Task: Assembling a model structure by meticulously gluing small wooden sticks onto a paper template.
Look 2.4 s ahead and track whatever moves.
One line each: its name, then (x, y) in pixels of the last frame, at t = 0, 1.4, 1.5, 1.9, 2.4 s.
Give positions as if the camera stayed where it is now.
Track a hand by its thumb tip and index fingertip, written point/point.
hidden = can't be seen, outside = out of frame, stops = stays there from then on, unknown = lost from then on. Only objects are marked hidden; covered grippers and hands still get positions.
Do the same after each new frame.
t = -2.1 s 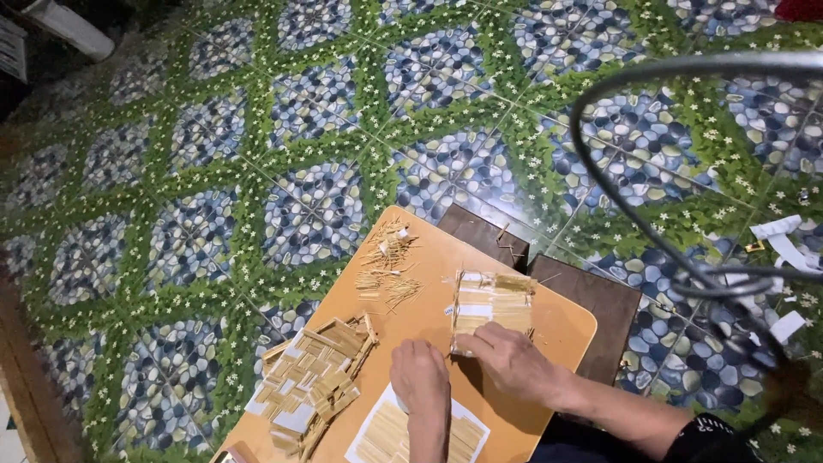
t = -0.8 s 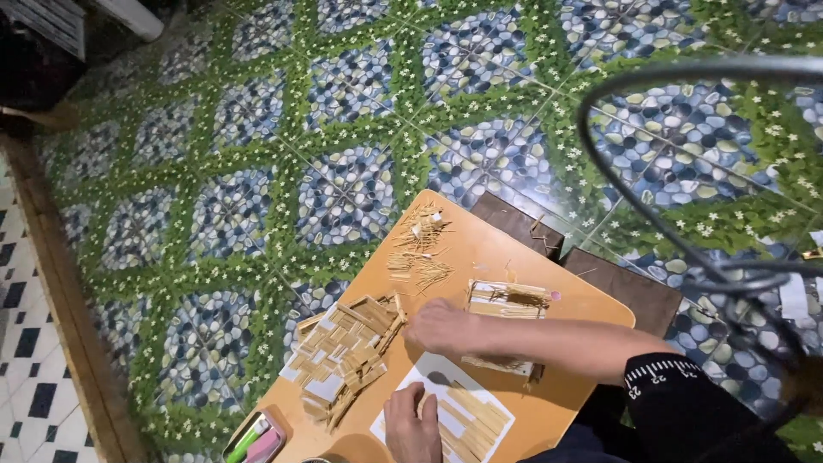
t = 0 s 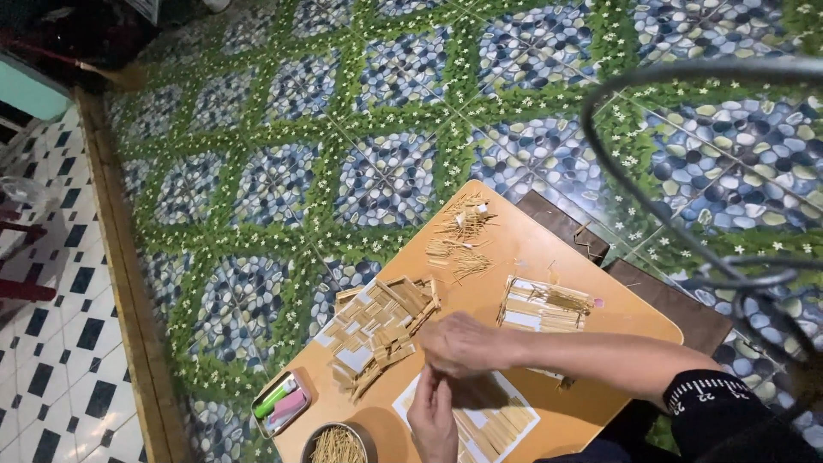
stick panel with basket-weave pattern: (368, 334) (360, 335) (360, 334) (363, 335) (381, 350)
left hand: (443, 385)/(431, 365) (365, 429)/(359, 419) (383, 416)/(376, 406) (402, 408)/(381, 394) (407, 409)/(390, 396)
right hand: (427, 347)/(436, 351) (385, 299)/(372, 275) (380, 298)/(366, 275) (385, 302)/(374, 297) (414, 332)/(403, 330)

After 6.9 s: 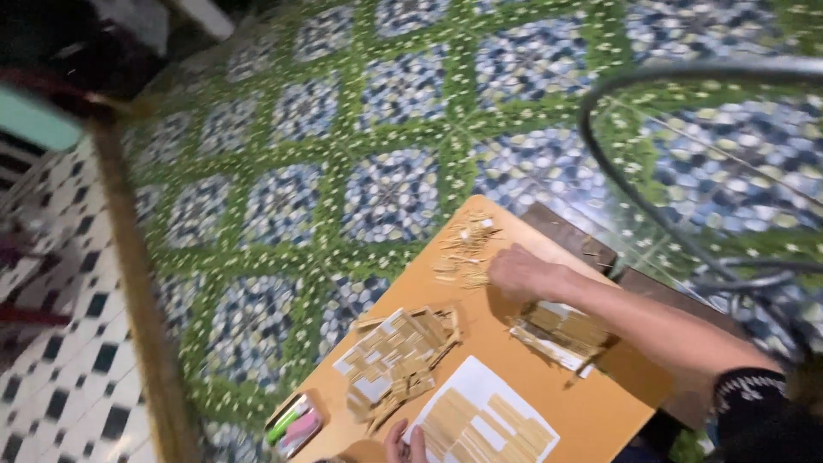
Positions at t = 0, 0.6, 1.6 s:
left hand: (417, 425)/(406, 420) (426, 414)/(420, 407) (424, 425)/(411, 418)
right hand: (511, 284)/(517, 282) (513, 266)/(521, 279) (512, 285)/(516, 287)

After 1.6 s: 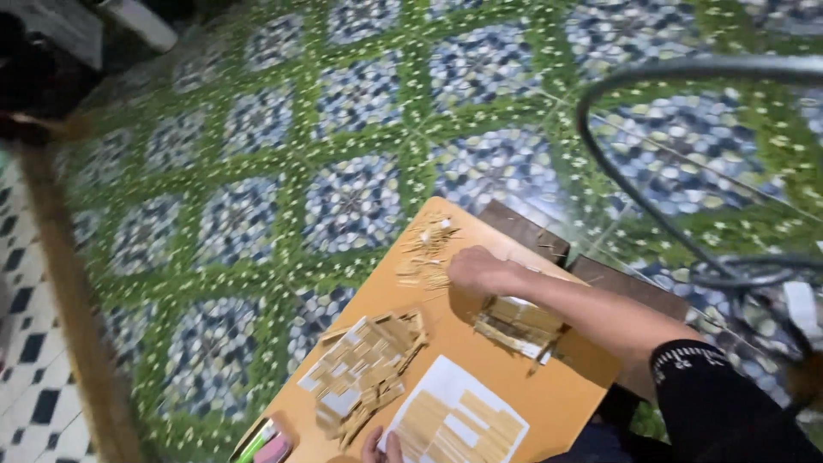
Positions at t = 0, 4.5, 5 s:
right hand: (467, 286)/(472, 288) (473, 274)/(477, 273) (438, 290)/(444, 275)

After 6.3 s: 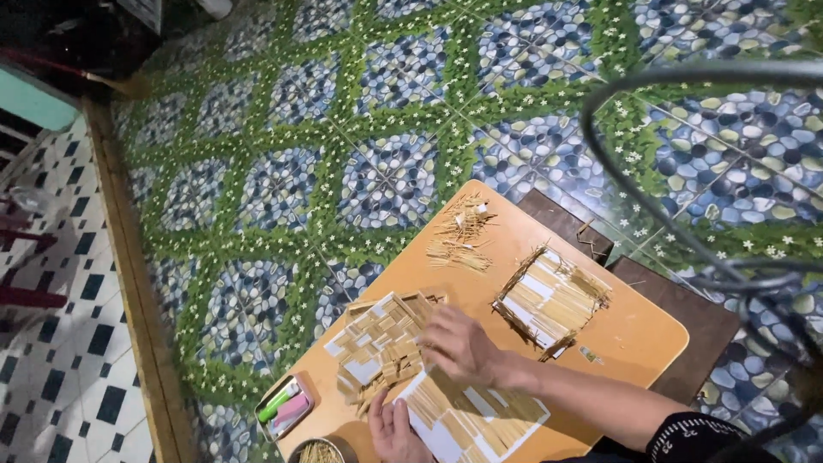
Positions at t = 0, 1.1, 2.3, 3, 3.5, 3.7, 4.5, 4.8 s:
white paper sheet with rows of glued sticks: (471, 412) (484, 415) (486, 413) (467, 414) (443, 406) (432, 402) (408, 373) (412, 381)
left hand: (398, 402)/(385, 391) (422, 408)/(405, 390) (431, 406)/(429, 388) (418, 416)/(413, 398) (412, 422)/(404, 411) (403, 423)/(385, 407) (420, 437)/(401, 405) (419, 427)/(397, 399)
right hand: (420, 350)/(420, 346) (424, 428)/(411, 393) (426, 405)/(426, 401) (429, 385)/(417, 379) (437, 350)/(425, 337) (439, 365)/(420, 332) (447, 338)/(440, 317) (444, 346)/(438, 327)

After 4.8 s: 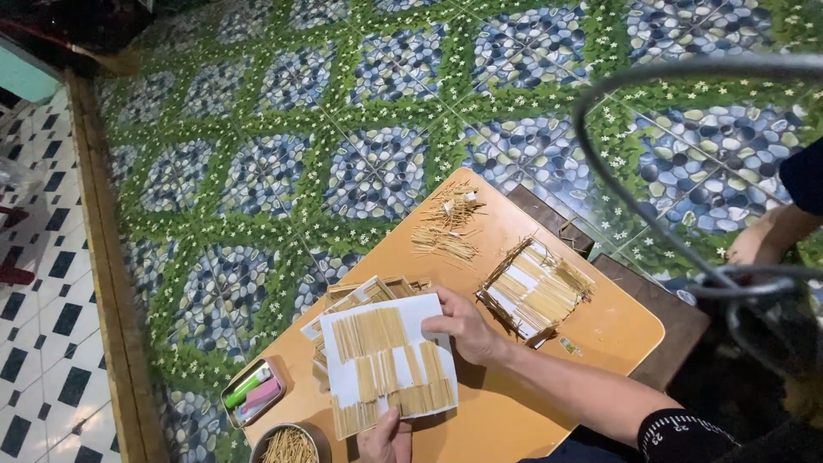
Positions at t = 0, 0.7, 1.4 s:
white paper sheet with rows of glued sticks: (388, 364) (400, 363) (415, 381)
left hand: (392, 407)/(372, 381) (386, 412)/(357, 386) (380, 413)/(374, 418)
right hand: (422, 324)/(417, 307) (434, 299)/(432, 315) (423, 345)/(406, 323)

